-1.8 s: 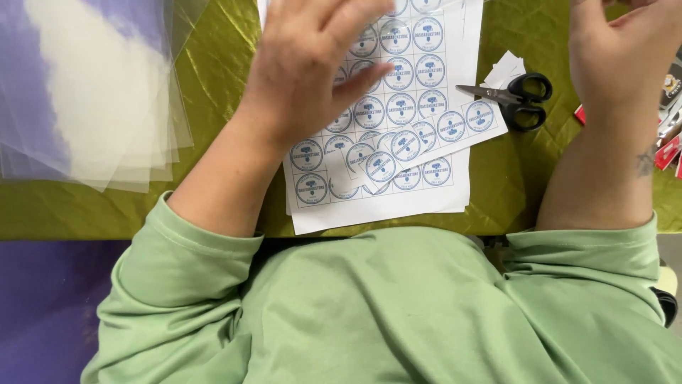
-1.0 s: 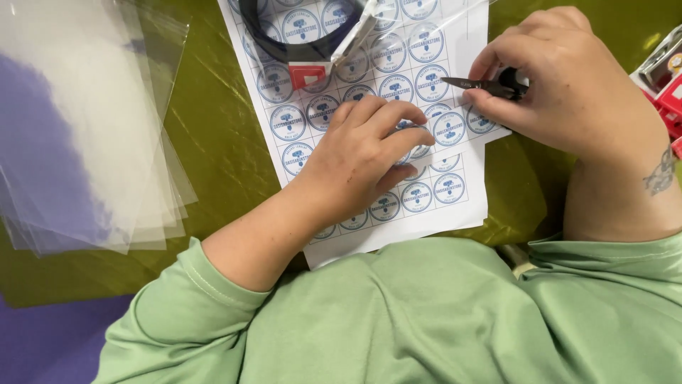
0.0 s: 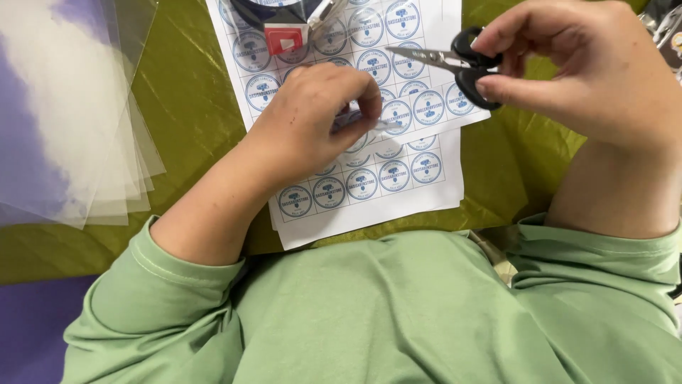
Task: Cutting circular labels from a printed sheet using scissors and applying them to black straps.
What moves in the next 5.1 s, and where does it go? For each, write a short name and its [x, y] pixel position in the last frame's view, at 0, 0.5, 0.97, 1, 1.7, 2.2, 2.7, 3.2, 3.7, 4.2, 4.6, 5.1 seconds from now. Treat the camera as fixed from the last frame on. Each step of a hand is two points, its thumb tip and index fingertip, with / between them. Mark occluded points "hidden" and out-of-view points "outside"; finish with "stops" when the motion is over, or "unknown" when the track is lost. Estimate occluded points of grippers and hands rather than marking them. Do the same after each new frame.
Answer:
black-handled scissors: [458, 64] [483, 37] [433, 122] [434, 121] [456, 102] [476, 73] [463, 83] [425, 125] [417, 124] stops
short two-label paper piece: [371, 121] [416, 109] [426, 77] [431, 78] [429, 120] [416, 141] [395, 136] [385, 118] [376, 122] stops
left hand: [369, 123]/[369, 116] [377, 98]/[374, 83] [337, 47]/[322, 52] [341, 49]/[325, 54] [387, 96]/[391, 88] [397, 112]/[401, 69] [371, 75]/[363, 70] [344, 49]/[335, 64] [343, 49]/[317, 68] [351, 55]/[330, 75] stops
right hand: [479, 92]/[480, 50] [422, 71]/[445, 55] [409, 153]/[408, 130] [410, 148]/[407, 126] [406, 124]/[423, 123] [426, 96]/[437, 105] [418, 108]/[425, 111] [422, 151]/[400, 146] [411, 151]/[397, 142] [408, 150]/[384, 127] [409, 150]/[380, 123] [402, 150]/[399, 144]

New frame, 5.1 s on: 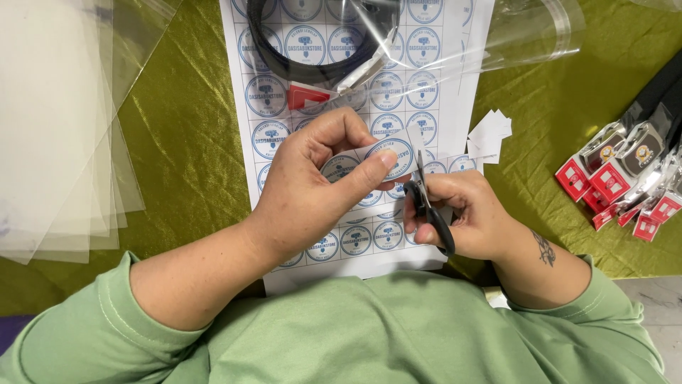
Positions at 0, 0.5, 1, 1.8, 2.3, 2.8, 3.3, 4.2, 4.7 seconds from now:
black-handled scissors: [425, 201] [423, 198] [422, 197] [419, 197] [420, 197] [419, 198] [419, 195] [466, 188] [468, 199]
short two-label paper piece: [370, 160] [369, 160] [369, 162] [366, 167] [368, 171] [368, 172] [367, 172] [386, 192] [400, 131]
left hand: [392, 156]/[364, 164] [391, 155]/[362, 163] [391, 157]/[365, 164] [396, 157]/[382, 163] [399, 163]/[387, 170] [400, 167]/[391, 168] [401, 166]/[389, 169] [421, 192]/[416, 191] [389, 146]/[373, 152]
right hand: [418, 239]/[407, 219] [413, 235]/[415, 222] [409, 234]/[416, 220] [407, 240]/[417, 224] [407, 238]/[414, 223] [407, 238]/[415, 222] [405, 232]/[417, 220] [428, 202]/[432, 199] [438, 225]/[436, 208]

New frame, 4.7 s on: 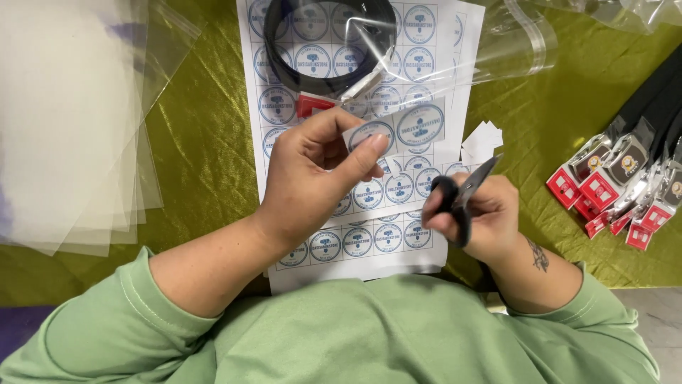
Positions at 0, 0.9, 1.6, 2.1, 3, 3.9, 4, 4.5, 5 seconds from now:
black-handled scissors: [460, 198] [416, 214] [414, 211] [414, 210] [411, 202] stops
short two-label paper piece: [395, 132] [404, 153] [407, 155] [408, 157] [407, 153] [397, 155] [398, 155] [400, 168] [399, 171]
left hand: [386, 145]/[372, 152] [391, 162]/[372, 182] [393, 164]/[379, 182] [394, 167]/[385, 181] [394, 165]/[383, 175] [387, 162]/[383, 162] [387, 161]/[383, 163] [396, 169]/[392, 173] [396, 170]/[392, 175]
right hand: [433, 222]/[432, 208] [413, 253]/[394, 229] [411, 248]/[394, 228] [412, 249]/[393, 230] [399, 235]/[400, 226] stops

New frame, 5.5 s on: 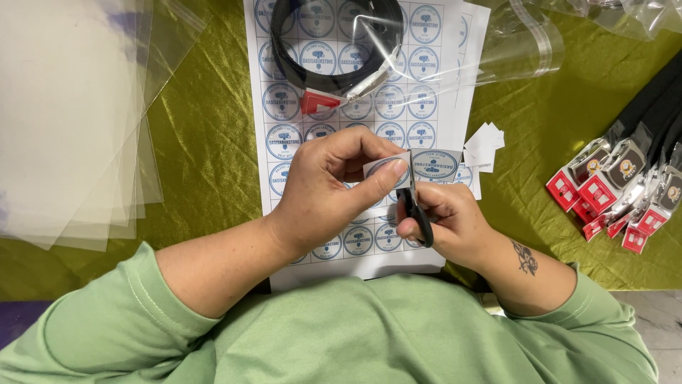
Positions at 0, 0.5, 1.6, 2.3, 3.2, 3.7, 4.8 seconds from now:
black-handled scissors: [412, 199] [490, 158] [554, 114] [594, 116] outside [514, 147] [525, 150]
short two-label paper piece: [405, 169] [408, 179] [489, 131] [516, 118] outside [452, 167] hidden
long five-label paper strip: [391, 196] [391, 196] [416, 198] [391, 186] [533, 159] [517, 131] [379, 155]
left hand: [401, 167]/[395, 170] [414, 180]/[410, 149] [389, 207]/[397, 183] [367, 175]/[346, 190] [526, 144]/[500, 152] [472, 137]/[464, 128] [458, 169]/[438, 139]
right hand: [399, 230]/[404, 224] [443, 180]/[449, 169] [507, 135]/[525, 131] [535, 119]/[552, 126] outside [471, 174]/[485, 157] [481, 155]/[483, 159]

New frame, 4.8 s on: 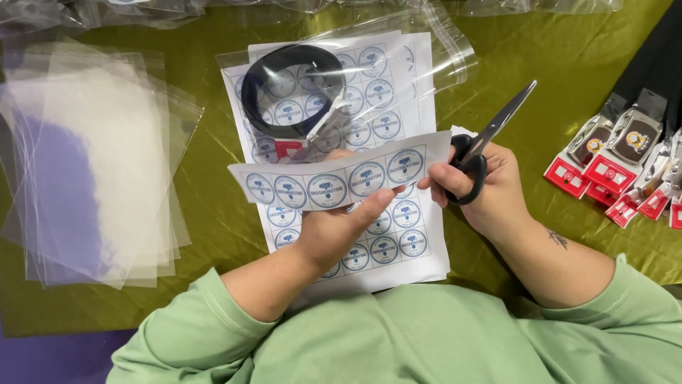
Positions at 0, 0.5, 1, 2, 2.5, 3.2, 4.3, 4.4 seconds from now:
black-handled scissors: [474, 153] [433, 194] [393, 226] [394, 217] [396, 216] [397, 213] stops
long five-label paper strip: [336, 183] [300, 187] [292, 193] [296, 194] [300, 194] [300, 194] [299, 200] [299, 200]
left hand: [391, 183]/[388, 160] [360, 173]/[373, 164] [343, 180]/[337, 152] [357, 177]/[338, 136] [360, 179]/[342, 138] [361, 183]/[345, 147] [367, 184]/[355, 156] [368, 184]/[356, 157]
right hand: [432, 165]/[440, 168] [406, 222]/[404, 209] [393, 274]/[370, 246] [382, 257]/[369, 225] [383, 256]/[371, 224] [383, 252]/[374, 225] [376, 238]/[382, 234] [377, 240]/[383, 235]

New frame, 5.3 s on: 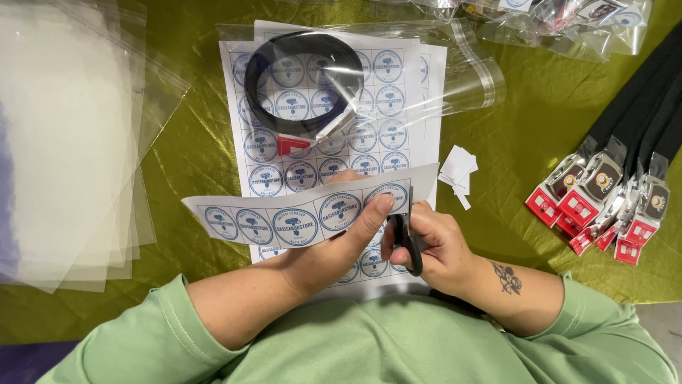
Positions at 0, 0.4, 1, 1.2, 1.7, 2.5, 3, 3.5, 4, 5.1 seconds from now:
black-handled scissors: [407, 229] [407, 226] [409, 227] [410, 227] [419, 229] [404, 222] [398, 239] [397, 240] [406, 234] [406, 233]
long five-label paper strip: [311, 215] [309, 217] [313, 218] [313, 218] [320, 205] [336, 96] [345, 112] [343, 111] [347, 114] [355, 115]
left hand: [390, 199]/[382, 200] [391, 200]/[382, 203] [395, 200]/[389, 200] [400, 203]/[394, 197] [407, 209]/[396, 182] [364, 183]/[353, 169] [361, 179]/[339, 178] [359, 177]/[336, 182] [379, 187]/[355, 181] [383, 189]/[351, 190]
right hand: [387, 262]/[386, 249] [387, 258]/[386, 248] [388, 254]/[388, 248] [388, 255]/[387, 249] [406, 245]/[397, 240] [387, 252]/[389, 246] [394, 284]/[384, 257] [395, 281]/[381, 258] [405, 270]/[386, 252] [403, 267]/[391, 255]

